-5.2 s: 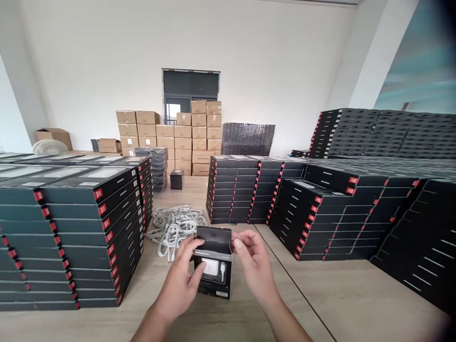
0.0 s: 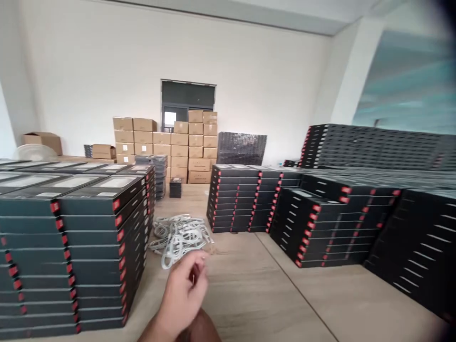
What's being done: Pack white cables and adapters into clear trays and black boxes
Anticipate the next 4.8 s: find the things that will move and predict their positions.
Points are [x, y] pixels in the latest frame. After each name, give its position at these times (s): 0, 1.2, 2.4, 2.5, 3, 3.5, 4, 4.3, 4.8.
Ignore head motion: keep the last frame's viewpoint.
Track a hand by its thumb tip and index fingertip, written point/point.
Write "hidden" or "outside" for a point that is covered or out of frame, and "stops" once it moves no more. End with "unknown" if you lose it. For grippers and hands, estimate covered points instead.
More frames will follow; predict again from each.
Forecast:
black retail box with window: hidden [201, 276] [198, 298] [195, 297] [188, 297] [186, 315] outside stops
clear plastic tray with white adapter: hidden [199, 273] hidden hidden hidden [242, 286] [230, 313] [220, 319] [220, 319]
left hand: [197, 276]/[201, 269] [185, 256]/[176, 248] [207, 309]/[214, 263] [206, 302]/[211, 259] [205, 299]/[214, 258] [184, 324]/[190, 281] [190, 320]/[194, 293] [203, 280]/[206, 280] [204, 287]/[203, 280]
right hand: [176, 335]/[166, 326] [205, 308]/[203, 270] [233, 289]/[227, 259] [232, 285]/[224, 266] [221, 279]/[209, 277] [244, 260]/[244, 265] [230, 270]/[228, 278] [230, 263]/[226, 270] [192, 248]/[190, 249]

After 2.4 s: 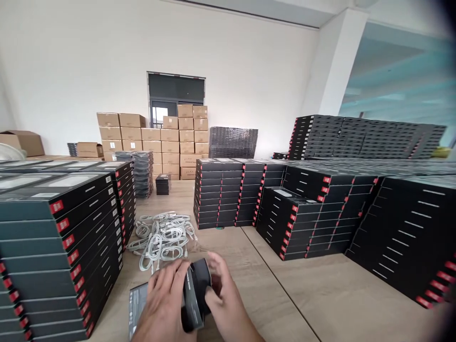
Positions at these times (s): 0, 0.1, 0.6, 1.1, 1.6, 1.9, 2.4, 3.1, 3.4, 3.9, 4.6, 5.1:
black retail box with window: [175, 299] [172, 298] [164, 299] [164, 316] outside stops
clear plastic tray with white adapter: hidden hidden hidden [209, 289] [199, 317] [189, 326] stops
coiled white cable: hidden hidden hidden hidden hidden [172, 254] [165, 252] [174, 279] [184, 276] [188, 274] [191, 273] [184, 286]
left hand: [183, 310]/[192, 261] [181, 303]/[188, 257] [181, 300]/[190, 256] [156, 328]/[166, 282] [161, 325]/[168, 295] [181, 279]/[185, 279] [182, 287]/[182, 279] [179, 264]/[181, 274] [188, 273]/[187, 275] [190, 278]/[190, 278] [189, 278]/[194, 273] [180, 267]/[175, 294]
right hand: [210, 288]/[206, 255] [209, 283]/[202, 264] [197, 278]/[187, 276] [223, 256]/[224, 261] [211, 267]/[208, 275] [212, 259]/[208, 266] [173, 245]/[170, 247] [182, 269]/[184, 272] [194, 258]/[196, 266] [206, 249]/[207, 255] [206, 251]/[208, 247] [201, 278]/[200, 287]

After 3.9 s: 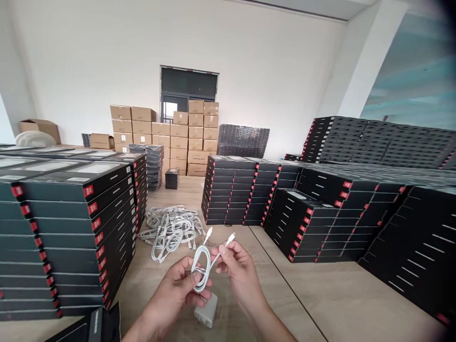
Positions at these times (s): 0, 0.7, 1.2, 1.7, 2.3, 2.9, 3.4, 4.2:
coiled white cable: [202, 266] [205, 265] [198, 277] [205, 298] [203, 294] [198, 272] [197, 280] [203, 277]
left hand: [205, 270]/[203, 271] [203, 271]/[206, 266] [194, 259]/[189, 284] [205, 310]/[203, 310] [207, 300]/[204, 295] [204, 271]/[198, 276] [200, 286]/[200, 291] [205, 276]/[207, 284]
right hand: [221, 244]/[220, 250] [221, 246]/[221, 243] [213, 272]/[212, 280] [217, 300]/[215, 294] [210, 295]/[213, 291] [209, 274]/[203, 275] [200, 282]/[200, 286] [209, 255]/[205, 252]

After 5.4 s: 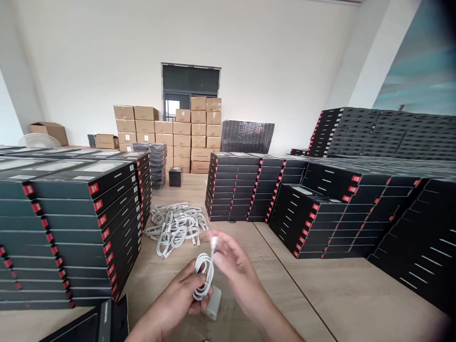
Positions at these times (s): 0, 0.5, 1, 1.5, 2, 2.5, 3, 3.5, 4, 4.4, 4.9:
clear plastic tray with white adapter: [211, 313] [211, 313] [221, 283] [206, 253] [196, 246] [197, 253] [192, 256] [194, 258] [201, 263] [204, 267] [199, 269]
coiled white cable: [204, 275] [241, 264] [241, 253] [221, 259] [204, 260] [204, 269] [197, 276] [201, 275] [207, 280] [207, 286] [202, 291]
left hand: [209, 274]/[213, 277] [186, 304]/[192, 292] [207, 282]/[204, 270] [205, 260]/[200, 253] [196, 254]/[188, 245] [201, 256]/[196, 249] [192, 262]/[191, 240] [199, 260]/[190, 237] [203, 264]/[195, 237] [206, 271]/[201, 241] [202, 269]/[198, 244]
right hand: [213, 257]/[209, 243] [242, 232]/[238, 247] [248, 232]/[240, 238] [231, 241]/[220, 238] [221, 247]/[208, 237] [212, 254]/[206, 238] [208, 257]/[202, 246] [212, 250]/[212, 251] [213, 247]/[214, 239] [216, 254]/[205, 243] [212, 262]/[202, 249]

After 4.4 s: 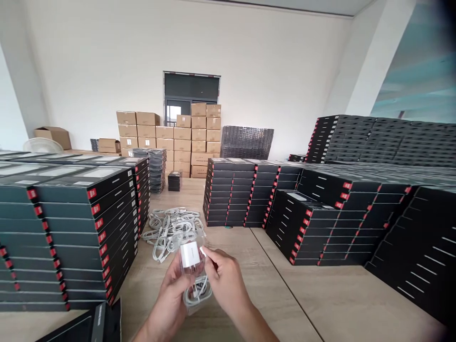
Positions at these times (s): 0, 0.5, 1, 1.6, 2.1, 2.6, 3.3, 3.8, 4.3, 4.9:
black retail box with window: [87, 325] [87, 325] [87, 325] [87, 325] [87, 325] [87, 325] [87, 325] [87, 325] [87, 325] outside
clear plastic tray with white adapter: [194, 269] [191, 271] [184, 266] [184, 268] [183, 267] [183, 267] [181, 264] [184, 268] [207, 272] [204, 261]
coiled white cable: [198, 289] [194, 294] [187, 287] [188, 286] [187, 286] [186, 287] [184, 282] [187, 288] [202, 287] [195, 272]
left hand: [197, 273]/[194, 244] [194, 272]/[191, 247] [185, 270]/[184, 244] [186, 267]/[185, 246] [183, 272]/[184, 242] [180, 273]/[182, 243] [178, 272]/[182, 241] [180, 277]/[186, 247] [156, 320]/[162, 290] outside/[147, 318]
right hand: [209, 258]/[199, 247] [205, 266]/[196, 253] [203, 274]/[191, 243] [200, 264]/[191, 244] [200, 264]/[191, 244] [200, 262]/[196, 240] [197, 272]/[192, 252] [199, 263]/[197, 245] [215, 247]/[211, 249] [221, 248]/[219, 249]

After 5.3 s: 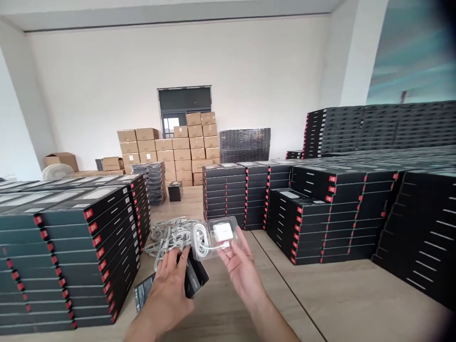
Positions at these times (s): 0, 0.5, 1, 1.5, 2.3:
black retail box with window: [171, 283] [156, 279] [155, 281] [170, 275] [180, 280]
clear plastic tray with white adapter: [215, 237] [201, 249] [192, 257] [204, 255] [187, 282]
coiled white cable: [202, 240] [190, 257] [188, 273] [204, 269] [195, 280]
left hand: [188, 293]/[192, 247] [175, 287]/[176, 242] [175, 293]/[177, 242] [193, 300]/[180, 242] [174, 267]/[179, 264]
right hand: [232, 240]/[236, 225] [217, 245]/[221, 229] [211, 243]/[210, 231] [207, 257]/[206, 247] [206, 258]/[207, 261]

